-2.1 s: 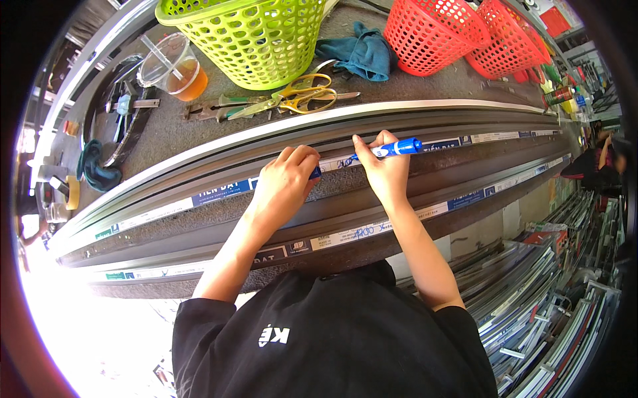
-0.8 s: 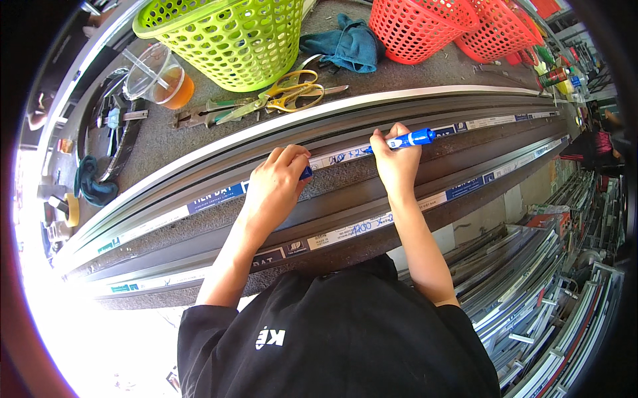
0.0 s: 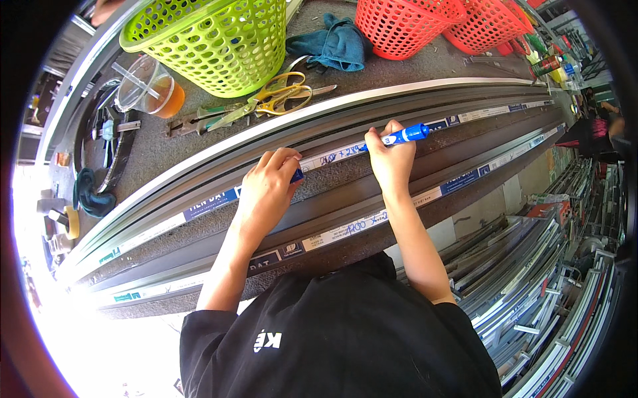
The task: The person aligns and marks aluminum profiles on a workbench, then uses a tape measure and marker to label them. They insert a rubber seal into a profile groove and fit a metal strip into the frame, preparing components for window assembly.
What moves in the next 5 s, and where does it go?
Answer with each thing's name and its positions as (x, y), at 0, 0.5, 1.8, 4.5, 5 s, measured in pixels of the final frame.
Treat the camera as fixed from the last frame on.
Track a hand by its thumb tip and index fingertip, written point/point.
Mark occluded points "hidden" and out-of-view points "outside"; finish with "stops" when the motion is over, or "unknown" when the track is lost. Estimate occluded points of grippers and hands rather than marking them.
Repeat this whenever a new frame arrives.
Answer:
blue and white marker: (396, 137) (385, 136) (438, 218) (321, 76) (321, 76)
blue marker cap: (296, 175) (286, 177) (400, 232) hidden hidden
left hand: (299, 180)/(297, 164) (297, 182)/(295, 161) (410, 245)/(404, 224) unknown
right hand: (368, 126)/(381, 145) (368, 124)/(380, 145) (475, 220)/(430, 234) unknown

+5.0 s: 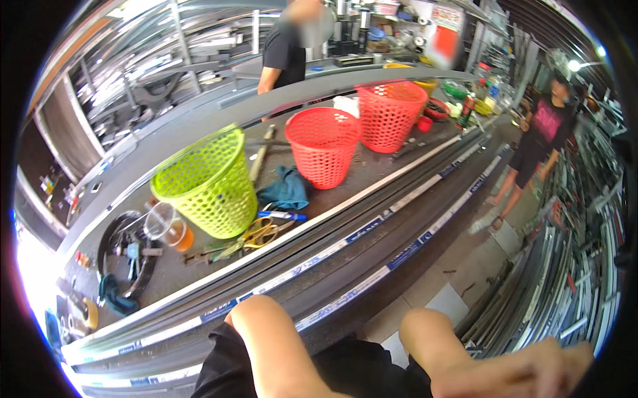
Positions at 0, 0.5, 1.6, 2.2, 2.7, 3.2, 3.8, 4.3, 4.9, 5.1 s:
long dark grey aluminum profile: (357, 282) (357, 282) (357, 282) (490, 157) (501, 148) (508, 138) (510, 131) (510, 133) (508, 138) (508, 139)
teal tape measure on a tape roll: hidden hidden (516, 122) (516, 122) (516, 122) (516, 122) (516, 122) (516, 122) (513, 123) (504, 116)

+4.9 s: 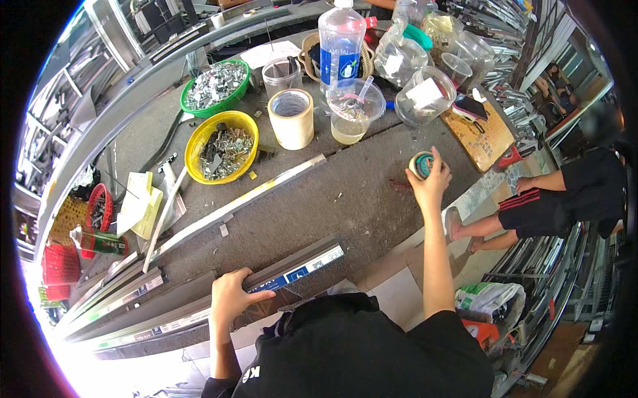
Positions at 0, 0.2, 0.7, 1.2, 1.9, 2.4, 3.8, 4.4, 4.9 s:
long dark grey aluminum profile: (179, 318) (181, 318) (222, 312) (269, 287) (289, 275) (249, 296) (196, 325) (213, 323) (240, 302)
teal tape measure on a tape roll: (425, 165) (398, 139) (396, 131) stops
left hand: (274, 296)/(250, 278) (276, 293)/(252, 277) (343, 265)/(316, 253) (199, 292)/(193, 301) (256, 276)/(260, 288) (158, 338)/(147, 331) (158, 344)/(142, 340) (206, 331)/(185, 332) (221, 316)/(202, 314)
right hand: (406, 171)/(433, 146) (385, 151)/(412, 120) (374, 248)/(355, 269) (458, 176)/(438, 177) (382, 204)/(379, 211) (405, 197)/(399, 214) (440, 209)/(440, 195) (465, 174)/(463, 161) (472, 177)/(471, 161)

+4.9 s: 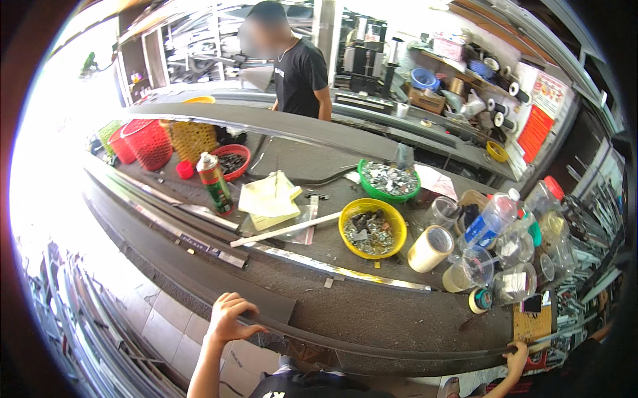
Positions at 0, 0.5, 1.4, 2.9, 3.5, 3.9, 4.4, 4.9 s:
long dark grey aluminum profile: (294, 334) (362, 348) (385, 355) (397, 355) (402, 361) (417, 375) (418, 367) (406, 356)
grey mesh sheet with shiny metal edge strip: (150, 244) (150, 244) (150, 244) (150, 244) (150, 244) (150, 244) (154, 260) (165, 272)
left hand: (266, 330)/(254, 315) (369, 357)/(365, 339) (333, 350)/(323, 334) (348, 353)/(347, 345) (297, 367)/(303, 371) (364, 362)/(363, 368) (262, 336)/(263, 323) (270, 338)/(271, 326)
right hand: (503, 359)/(510, 347) (388, 362)/(391, 343) (379, 361)/(398, 350) (363, 316)/(374, 294) (312, 332)/(315, 317) (310, 351)/(300, 347) (314, 349)/(307, 351) (321, 359)/(311, 357)

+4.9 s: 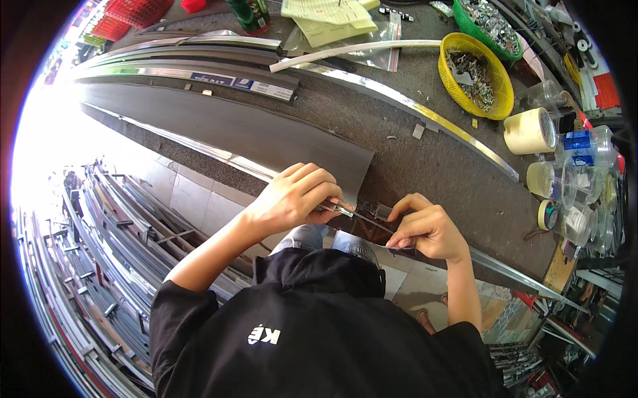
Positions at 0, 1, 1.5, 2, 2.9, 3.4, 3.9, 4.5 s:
long dark grey aluminum profile: (493, 266) (488, 261) (481, 263) (478, 261) (469, 260) (449, 255) (391, 249) (202, 224)
grey mesh sheet with shiny metal edge strip: (174, 134) (192, 150) (199, 152) (203, 152) (204, 153) (202, 150) (143, 92) (143, 92)
left hand: (331, 213)/(337, 195) (332, 222)/(341, 205) (332, 229)/(343, 210) (337, 223)/(340, 206) (332, 222)/(345, 195) (308, 208)/(319, 173) (221, 198)/(203, 174) (133, 218)/(130, 210)
right hand: (397, 247)/(388, 245) (400, 251)/(393, 213) (382, 249)/(371, 209) (377, 244)/(366, 206) (366, 238)/(355, 205) (342, 227)/(331, 194) (285, 197)/(283, 173) (177, 137)/(180, 126)

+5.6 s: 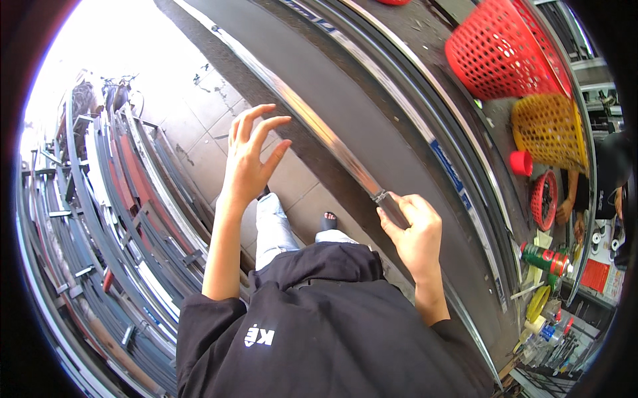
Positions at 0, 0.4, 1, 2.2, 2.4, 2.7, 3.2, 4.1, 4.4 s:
long dark grey aluminum profile: (457, 303) (375, 223) (245, 36) outside outside outside outside outside outside
grey mesh sheet with shiny metal edge strip: (274, 80) (274, 80) (230, 57) (186, 52) (177, 32) outside outside outside (169, 42)
left hand: (288, 144)/(286, 120) (205, 36)/(205, 18) (203, 25)/(212, 15) outside outside outside outside unknown
right hand: (382, 212)/(391, 194) (305, 115)/(313, 99) (222, 42)/(231, 27) outside/(234, 17) outside outside outside outside outside

